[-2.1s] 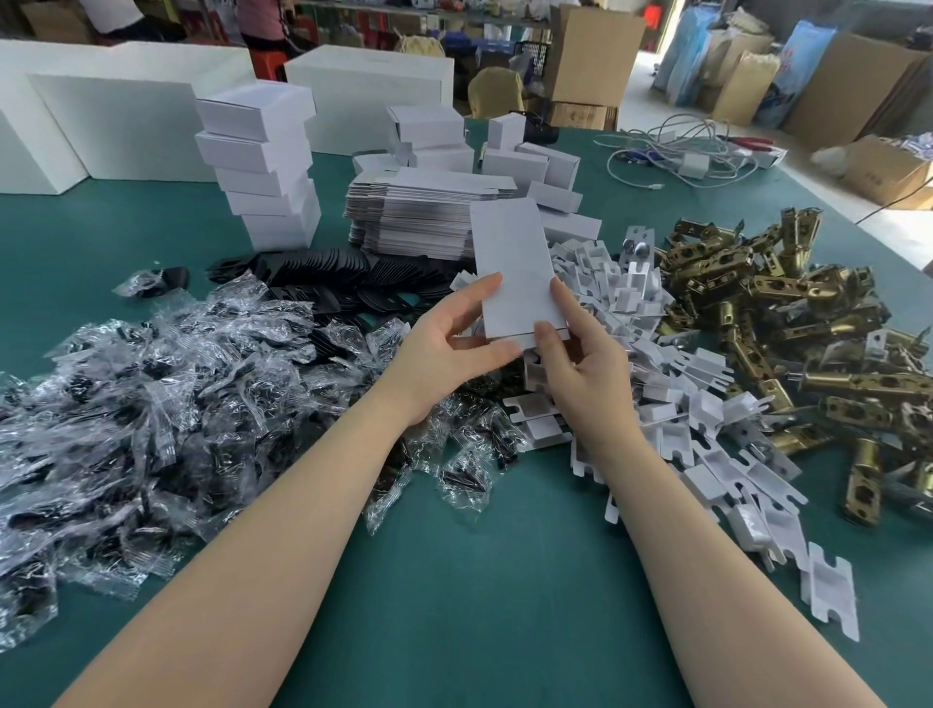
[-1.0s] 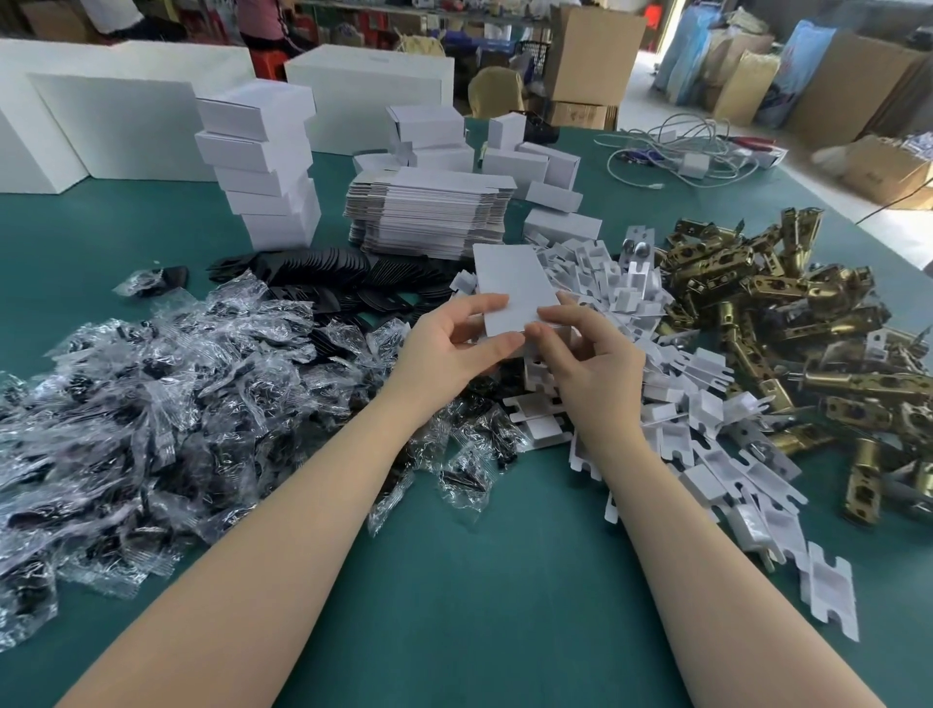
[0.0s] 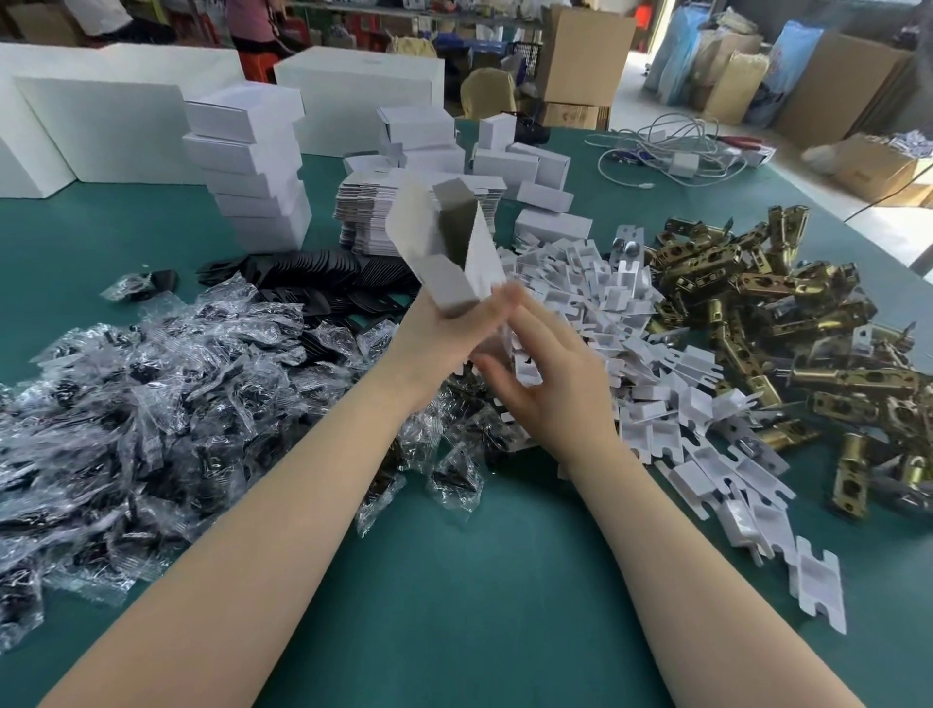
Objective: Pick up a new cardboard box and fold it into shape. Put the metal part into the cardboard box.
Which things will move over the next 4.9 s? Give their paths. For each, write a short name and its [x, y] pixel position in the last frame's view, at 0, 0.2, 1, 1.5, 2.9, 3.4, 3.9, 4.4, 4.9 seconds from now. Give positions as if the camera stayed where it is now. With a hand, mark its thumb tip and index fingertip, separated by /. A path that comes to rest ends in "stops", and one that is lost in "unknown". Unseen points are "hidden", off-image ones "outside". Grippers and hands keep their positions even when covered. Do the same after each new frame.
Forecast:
white cardboard box: [459, 273] [466, 281] [517, 315] [519, 315] [525, 316] [524, 316] [519, 323] [518, 313] [514, 313]
brass door latch: [744, 363] [744, 363] [745, 367] [746, 368] [745, 172] [528, 236] hidden hidden hidden
white plastic insert: hidden hidden [573, 451] [573, 451] [573, 451] [573, 451] [573, 451] [573, 451] [564, 424]
left hand: [528, 289]/[524, 295] [513, 293]/[511, 287] [513, 334]/[498, 291] [512, 334]/[496, 292] [530, 350]/[502, 294] [519, 342]/[500, 298] [515, 343]/[497, 299] [517, 268]/[456, 180] [580, 450]/[577, 431]
right hand: [482, 348]/[496, 294] [540, 319]/[527, 293] [668, 217]/[657, 223] [732, 357]/[751, 361] [804, 156]/[810, 128] [533, 209]/[541, 185] [506, 286]/[515, 270] [510, 302]/[522, 269] [504, 303]/[518, 279]

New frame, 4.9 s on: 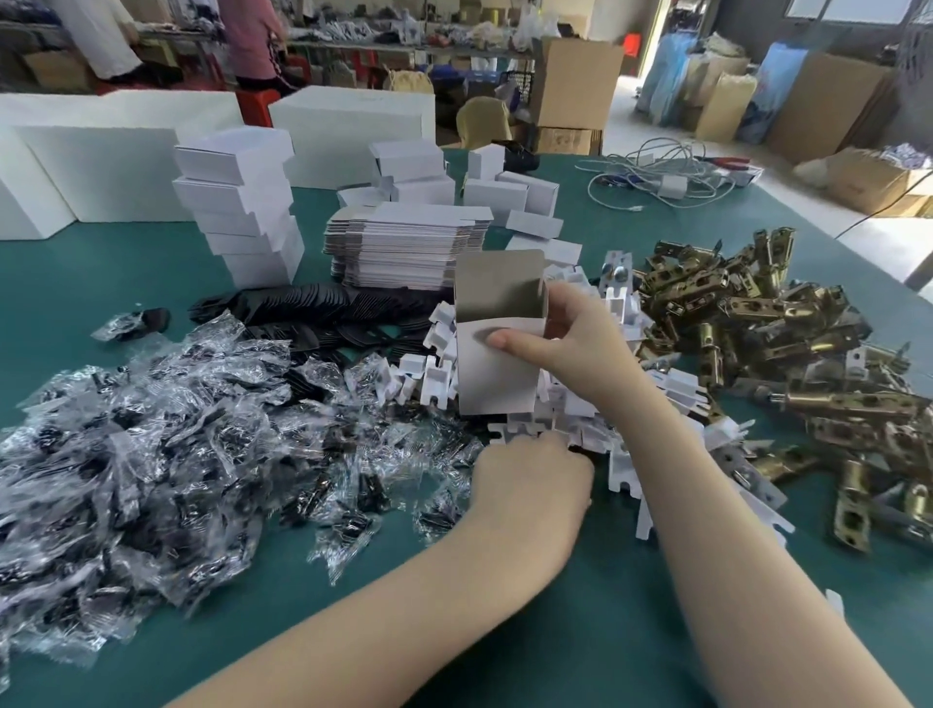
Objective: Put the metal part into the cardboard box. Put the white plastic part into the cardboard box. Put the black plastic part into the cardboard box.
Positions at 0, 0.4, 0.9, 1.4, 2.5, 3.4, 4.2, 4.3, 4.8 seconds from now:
white cardboard box: [499, 347] [499, 322] [501, 361] [495, 366] [498, 377] [493, 347] [492, 347] [492, 347] [493, 355]
white plastic insert: [551, 462] [539, 438] [479, 305] [520, 284] hidden hidden hidden hidden hidden
black plastic plate: hidden hidden hidden hidden hidden hidden [416, 209] [457, 205] [496, 307]
left hand: [571, 485]/[568, 465] [526, 461]/[590, 396] [488, 284]/[501, 230] [527, 297]/[548, 258] [545, 296]/[525, 300] [325, 342]/[313, 309] [404, 195]/[412, 160] [440, 192]/[452, 154] [504, 297]/[528, 286]
right hand: [487, 339]/[502, 313] [492, 342]/[507, 315] [487, 347]/[494, 316] [482, 350]/[497, 330] [493, 356]/[505, 337] [486, 359]/[489, 323] stops

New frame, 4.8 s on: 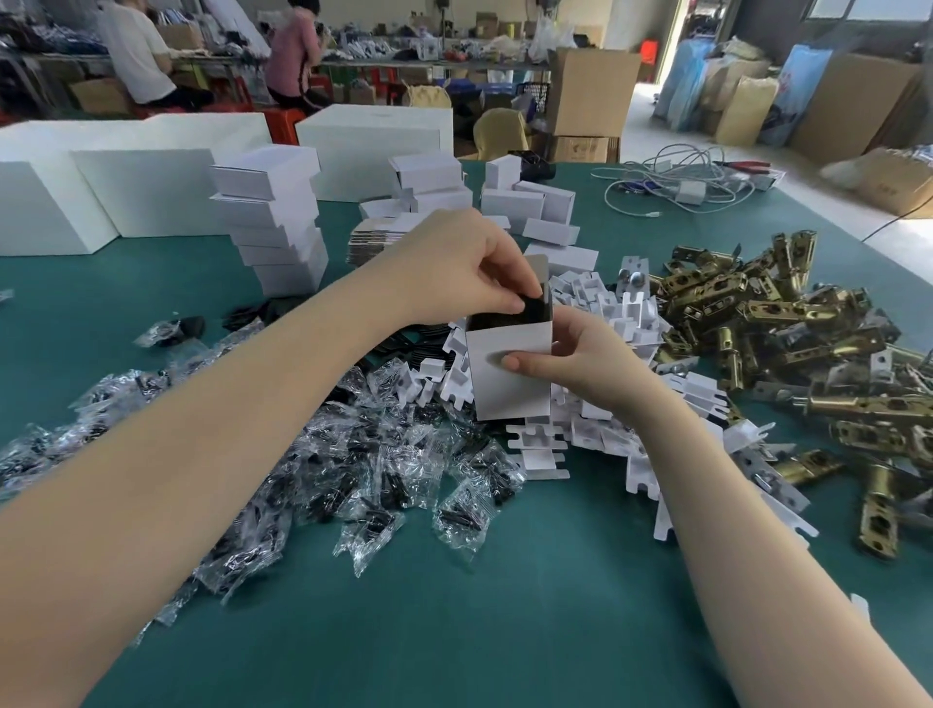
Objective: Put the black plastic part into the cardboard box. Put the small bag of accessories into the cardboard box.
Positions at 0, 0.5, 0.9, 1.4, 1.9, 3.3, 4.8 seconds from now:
white cardboard box: [510, 358] [509, 359] [527, 347] [517, 355] [516, 346] [514, 361] [515, 361]
black plastic plate: [513, 311] [512, 311] [534, 286] hidden hidden hidden hidden
left hand: [521, 302]/[544, 290] [521, 296]/[550, 292] [542, 265]/[564, 265] [532, 298]/[557, 307] [380, 368]/[367, 361] [541, 290]/[557, 297] [489, 311]/[499, 283]
right hand: [501, 362]/[507, 330] [502, 361]/[506, 329] [525, 337]/[528, 322] [514, 344]/[523, 324] [515, 350]/[523, 327] [508, 354]/[518, 330] [553, 304]/[540, 289]

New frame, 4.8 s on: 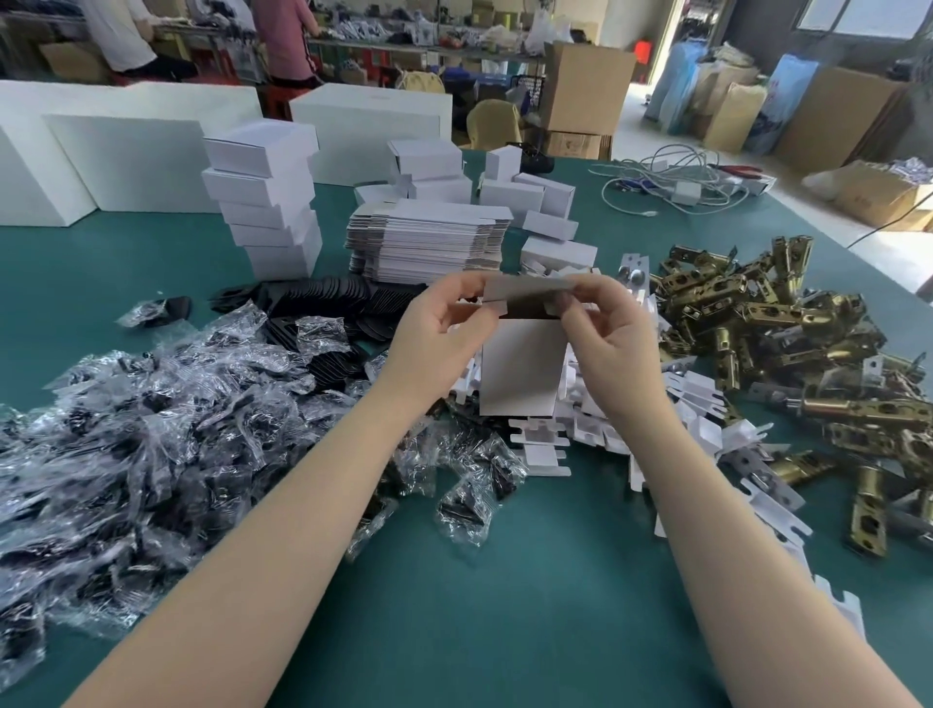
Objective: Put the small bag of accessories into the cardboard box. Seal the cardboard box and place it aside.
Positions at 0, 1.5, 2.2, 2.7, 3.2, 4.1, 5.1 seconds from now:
white cardboard box: [522, 355] [519, 361] [523, 351] [342, 293] [194, 246] [218, 254] [218, 254]
white cardboard box: hidden hidden hidden hidden [451, 170] [451, 170] [512, 282]
left hand: [497, 303]/[508, 275] [500, 325]/[504, 310] [517, 344]/[518, 285] unknown
right hand: [561, 299]/[550, 283] [539, 317]/[548, 309] [501, 376]/[534, 281] [523, 348]/[535, 303] [528, 352]/[524, 331] [513, 367]/[509, 342] [532, 346]/[551, 299]

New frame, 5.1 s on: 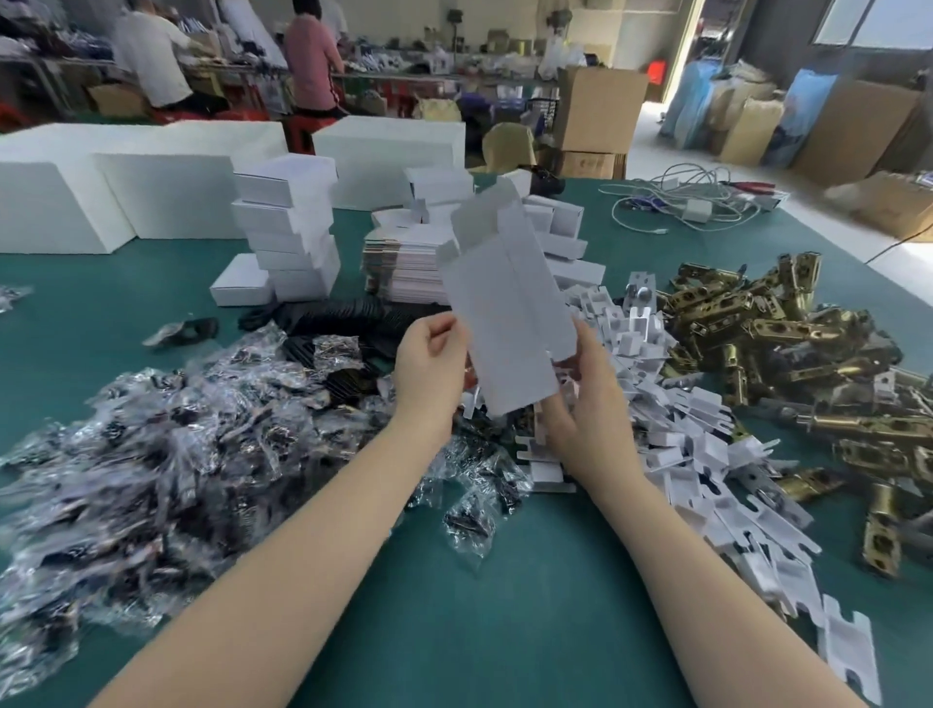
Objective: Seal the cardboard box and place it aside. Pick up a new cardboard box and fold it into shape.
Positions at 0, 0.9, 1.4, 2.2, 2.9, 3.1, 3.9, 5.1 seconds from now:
white cardboard box: [506, 304] [494, 309] [514, 315] [526, 310] [505, 305] [512, 310] [519, 347] [528, 329]
left hand: [462, 322]/[460, 315] [454, 299]/[522, 315] [513, 385]/[526, 321] [508, 363]/[493, 280] [487, 308]/[464, 288] [508, 338]/[501, 314] [485, 307]/[502, 320] [499, 334]/[518, 301]
right hand: [536, 363]/[554, 317] [492, 381]/[523, 322] [518, 368]/[550, 324] [566, 380]/[575, 319] [522, 366]/[515, 318] [556, 322]/[538, 328] [558, 330]/[547, 364] [585, 310]/[558, 297]

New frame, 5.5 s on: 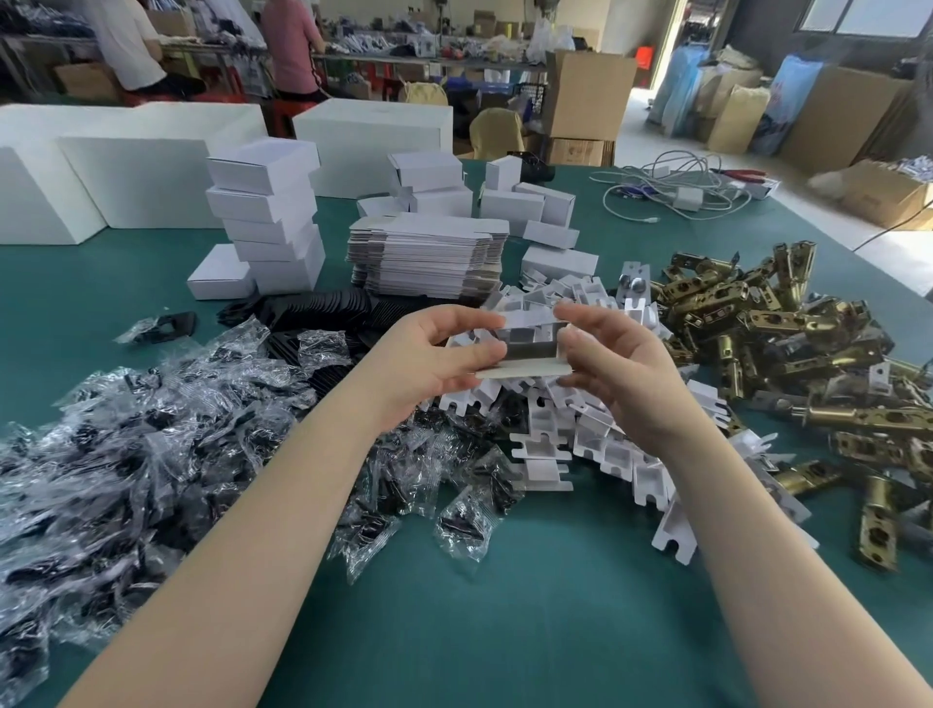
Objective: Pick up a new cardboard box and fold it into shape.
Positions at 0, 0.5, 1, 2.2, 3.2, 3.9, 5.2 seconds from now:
white cardboard box: [525, 343] [530, 337] [528, 316] [536, 311] [526, 278] [518, 275] [518, 273]
left hand: [506, 350]/[508, 321] [522, 332]/[510, 313] [495, 317]/[506, 308] [518, 309]/[521, 284] [522, 329]/[522, 284] [513, 339]/[519, 278] [510, 338]/[518, 269]
right hand: [559, 339]/[551, 314] [559, 322]/[563, 310] [545, 340]/[549, 329] [558, 300]/[553, 308] [547, 318]/[561, 271] stops

